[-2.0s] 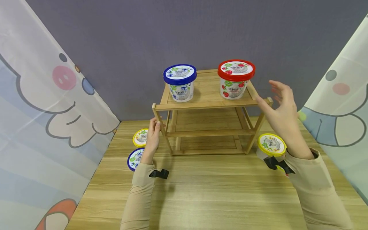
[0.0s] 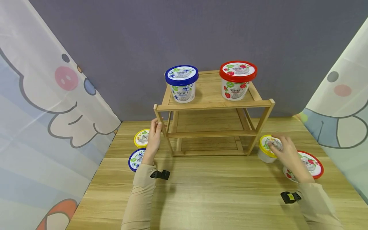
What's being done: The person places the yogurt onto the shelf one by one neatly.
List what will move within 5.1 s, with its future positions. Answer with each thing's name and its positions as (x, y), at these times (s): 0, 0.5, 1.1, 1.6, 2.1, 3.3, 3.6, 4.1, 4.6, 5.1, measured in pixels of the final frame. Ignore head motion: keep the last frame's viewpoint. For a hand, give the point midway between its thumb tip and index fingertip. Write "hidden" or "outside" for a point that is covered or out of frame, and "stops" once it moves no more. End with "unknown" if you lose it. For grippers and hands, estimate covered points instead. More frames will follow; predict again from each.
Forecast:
right hand: (275, 141) (272, 142) (271, 145) (270, 145) (269, 145) (270, 149) stops

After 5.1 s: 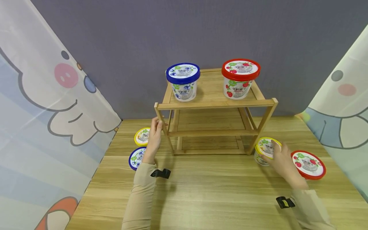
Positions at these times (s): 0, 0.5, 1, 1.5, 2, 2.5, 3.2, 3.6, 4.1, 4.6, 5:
yellow-lidded yogurt tub: (267, 151) (268, 152) (268, 152) (268, 152) (269, 152) (269, 152) (273, 152) (271, 150) (262, 146) (244, 143) (231, 140)
right hand: (271, 150) (271, 153) (271, 154) (272, 154) (273, 154) (272, 154) (276, 154) (274, 153) (264, 149) (245, 146) (232, 142)

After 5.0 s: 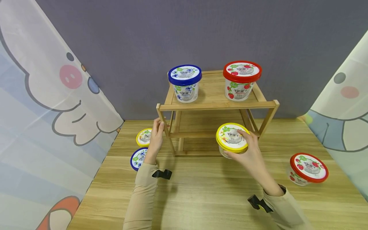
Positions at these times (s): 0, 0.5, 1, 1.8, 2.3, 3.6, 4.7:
yellow-lidded yogurt tub: (232, 141) (220, 136) (209, 131) (196, 124) (191, 121) (188, 119) (189, 119)
right hand: (233, 143) (220, 137) (209, 131) (197, 121) (189, 114) (186, 111) (190, 111)

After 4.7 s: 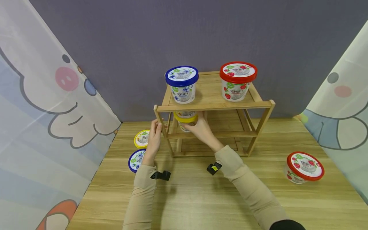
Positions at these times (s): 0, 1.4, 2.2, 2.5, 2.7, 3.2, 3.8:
right hand: (187, 112) (204, 130) (223, 142) (233, 146) (239, 148) (256, 151) (279, 155)

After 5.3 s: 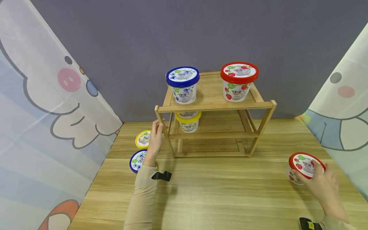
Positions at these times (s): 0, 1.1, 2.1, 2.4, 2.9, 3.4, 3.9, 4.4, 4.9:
red-lidded strawberry yogurt tub: (305, 169) (302, 168) (303, 168) (303, 168) (302, 165) (297, 159) (286, 155) (274, 151) (262, 146)
right hand: (311, 170) (312, 169) (313, 171) (313, 171) (310, 166) (302, 159) (294, 156) (283, 152) (268, 146)

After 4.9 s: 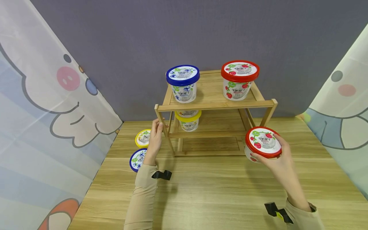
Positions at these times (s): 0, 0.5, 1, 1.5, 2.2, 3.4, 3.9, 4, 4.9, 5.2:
red-lidded strawberry yogurt tub: (263, 145) (252, 140) (245, 134) (239, 126) (234, 120) (230, 118) stops
right hand: (269, 145) (257, 139) (250, 131) (244, 122) (238, 114) (235, 108) (234, 107) (234, 107) (236, 110) (240, 113)

